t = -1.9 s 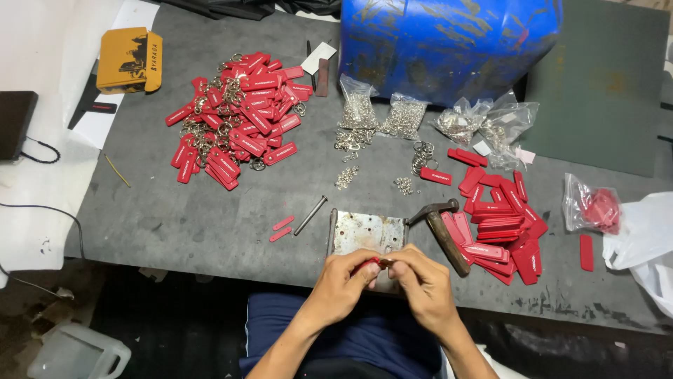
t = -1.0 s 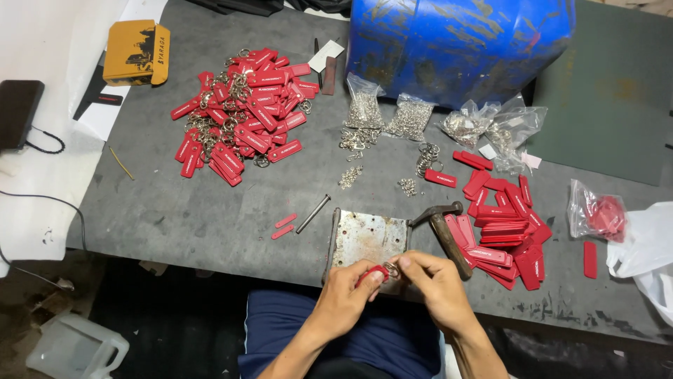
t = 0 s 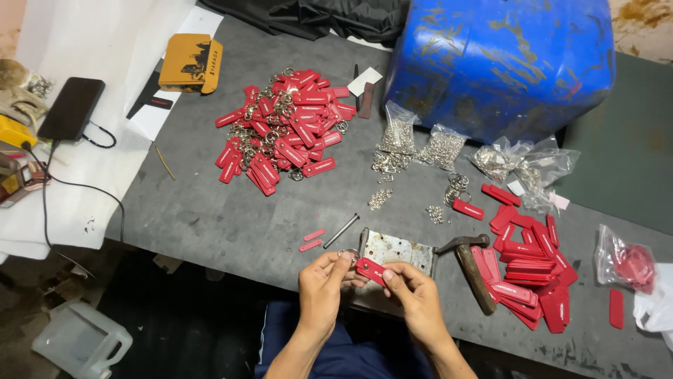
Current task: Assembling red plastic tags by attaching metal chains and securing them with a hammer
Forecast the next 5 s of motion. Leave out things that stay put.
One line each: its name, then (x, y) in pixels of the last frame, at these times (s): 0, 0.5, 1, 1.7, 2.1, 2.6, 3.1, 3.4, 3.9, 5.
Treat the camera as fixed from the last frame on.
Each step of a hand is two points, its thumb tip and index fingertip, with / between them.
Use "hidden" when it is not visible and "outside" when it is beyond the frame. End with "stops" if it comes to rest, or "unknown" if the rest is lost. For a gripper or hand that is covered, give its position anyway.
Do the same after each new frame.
red tag keychain with metal ring: (368, 270) (335, 239) (292, 166) hidden hidden hidden hidden hidden hidden hidden
narrow red strap: (314, 235) (314, 235) (314, 235) (320, 234) (323, 233) (395, 297) (408, 301) (407, 305) (410, 299) (405, 296)
left hand: (350, 254)/(355, 261) (310, 235)/(319, 233) (264, 168)/(263, 159) (324, 236)/(327, 229) (317, 235)/(318, 236) (392, 298)/(391, 296) (407, 299)/(407, 300) (403, 302)/(402, 305) (399, 301)/(400, 301) (390, 296)/(392, 299)
right hand: (385, 274)/(380, 272) (352, 238)/(346, 240) (310, 167)/(307, 156) (384, 245)/(380, 240) (403, 282)/(398, 278) (402, 296)/(398, 302) (411, 299)/(406, 303) (411, 304)/(410, 309) (420, 299)/(418, 301) (417, 300)/(413, 296)

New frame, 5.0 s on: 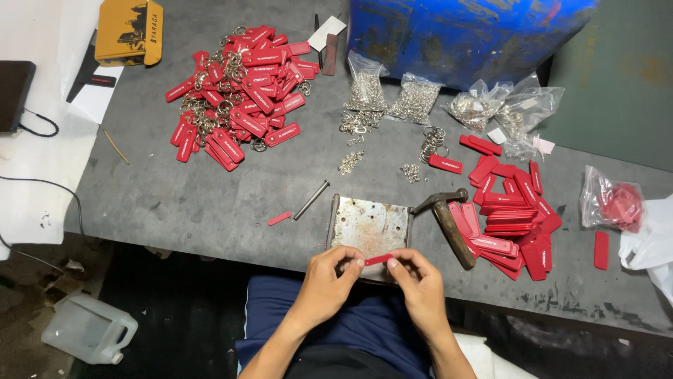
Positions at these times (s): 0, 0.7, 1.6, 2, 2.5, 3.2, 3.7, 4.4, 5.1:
narrow red strap: (377, 259) (350, 227) (350, 225) (344, 227) (354, 241) (358, 248) (367, 247) stops
red plastic tag: hidden hidden (378, 248) (325, 244) (328, 251) (345, 257) stops
left hand: (360, 261)/(364, 264) (349, 243)/(355, 239) (371, 256)/(369, 236) (320, 237)/(328, 231) (329, 241)/(345, 230) (350, 254)/(351, 251) (352, 256)/(353, 259) stops
right hand: (391, 262)/(388, 259) (446, 250)/(443, 252) (389, 257)/(389, 256) (350, 235)/(354, 231) (370, 239)/(367, 237) (368, 244)/(363, 240) (361, 251)/(362, 234) (366, 249)/(364, 233) (381, 239)/(382, 225)

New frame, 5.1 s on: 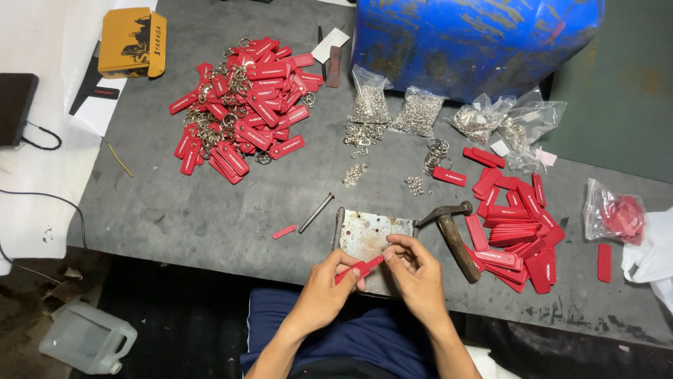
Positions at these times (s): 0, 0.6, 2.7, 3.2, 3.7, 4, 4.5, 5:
narrow red strap: (375, 262) (356, 232) (351, 215) (357, 221) (373, 229) (378, 235) (380, 234) (379, 224)
red plastic tag: (352, 274) (339, 247) (341, 233) (349, 240) (361, 247) (358, 252) (359, 249) (360, 242)
left hand: (356, 272)/(358, 274) (343, 243)/(345, 245) (341, 228)/(339, 228) (346, 234)/(344, 234) (360, 243)/(363, 238) (367, 248)/(366, 251) (369, 244)/(367, 249) (362, 239)/(371, 240)
right hand: (387, 254)/(389, 240) (414, 199)/(411, 196) (570, 300)/(559, 312) unknown

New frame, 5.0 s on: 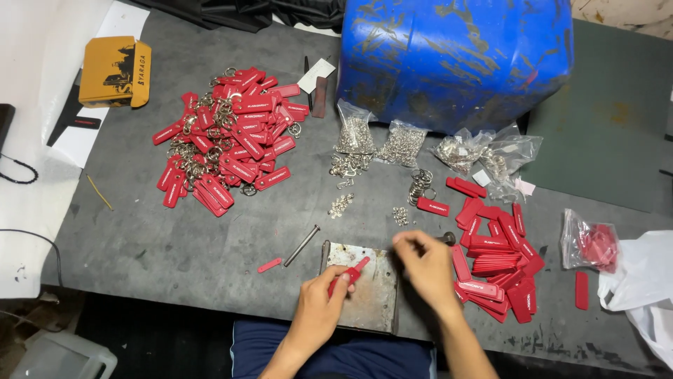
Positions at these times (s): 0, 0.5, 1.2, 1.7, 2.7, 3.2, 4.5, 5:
narrow red strap: (362, 264) (352, 246) (342, 242) (325, 239) (355, 272) (357, 300) hidden hidden
red plastic tag: (344, 280) (337, 262) (327, 259) (312, 257) (337, 287) (343, 307) (355, 298) (355, 299)
metal key ring: hidden hidden (352, 239) (357, 248) (365, 266) (361, 295) (373, 298) (376, 294)
left hand: (345, 278)/(354, 278) (340, 259)/(348, 261) (330, 256)/(339, 258) (313, 255)/(322, 259) (340, 284)/(349, 288) (349, 305)/(352, 319) (351, 295)/(345, 291) (355, 295)/(345, 291)
right hand: (396, 240)/(391, 241) (417, 177)/(421, 175) (349, 233)/(345, 234) (346, 194)/(345, 187) (369, 260)/(367, 262) (367, 298)/(362, 296) (368, 297)/(366, 291) (369, 297)/(370, 289)

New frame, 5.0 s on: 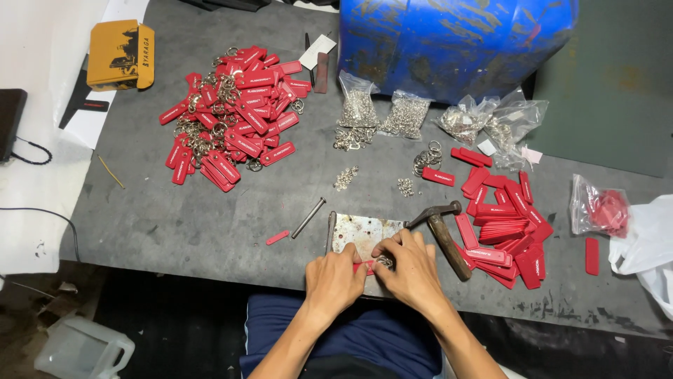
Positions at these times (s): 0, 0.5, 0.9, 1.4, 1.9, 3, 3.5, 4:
right hand: (377, 265)/(377, 258) (364, 184)/(362, 180) (358, 171)/(360, 170) (379, 257)/(379, 257) (375, 266)/(374, 265) (374, 263)/(381, 263) (375, 264)/(380, 261) (386, 265)/(381, 262)

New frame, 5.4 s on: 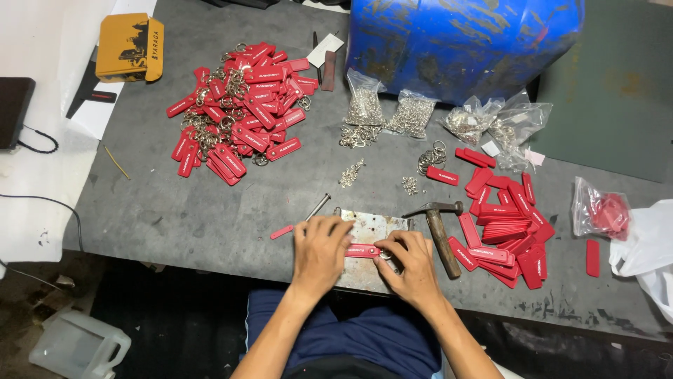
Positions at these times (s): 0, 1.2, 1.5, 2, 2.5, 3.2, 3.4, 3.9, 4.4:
red plastic tag: (361, 251) hidden hidden hidden hidden (370, 244) (367, 248) (370, 264) (370, 267)
steel punch rod: (317, 207) (373, 240) (374, 239) (376, 237) (376, 229) (310, 213) stops
wooden-handled hammer: (441, 236) (441, 236) (437, 232) (590, 284) (442, 250) (445, 229) stops
left hand: (351, 237)/(351, 226) (366, 238)/(380, 237) (366, 237)/(379, 237) (354, 238)/(375, 233) (361, 236)/(374, 228) (372, 245)/(368, 238) (370, 251)/(367, 250) (383, 264)/(391, 265) (382, 266)/(383, 277)
right hand: (376, 257)/(377, 245) (374, 251)/(376, 239) (430, 245)/(450, 232) (504, 290)/(511, 289) (434, 277)/(445, 276) (389, 250)/(392, 240) (389, 247)/(386, 245) (392, 257)/(387, 258) (394, 254)/(390, 260)

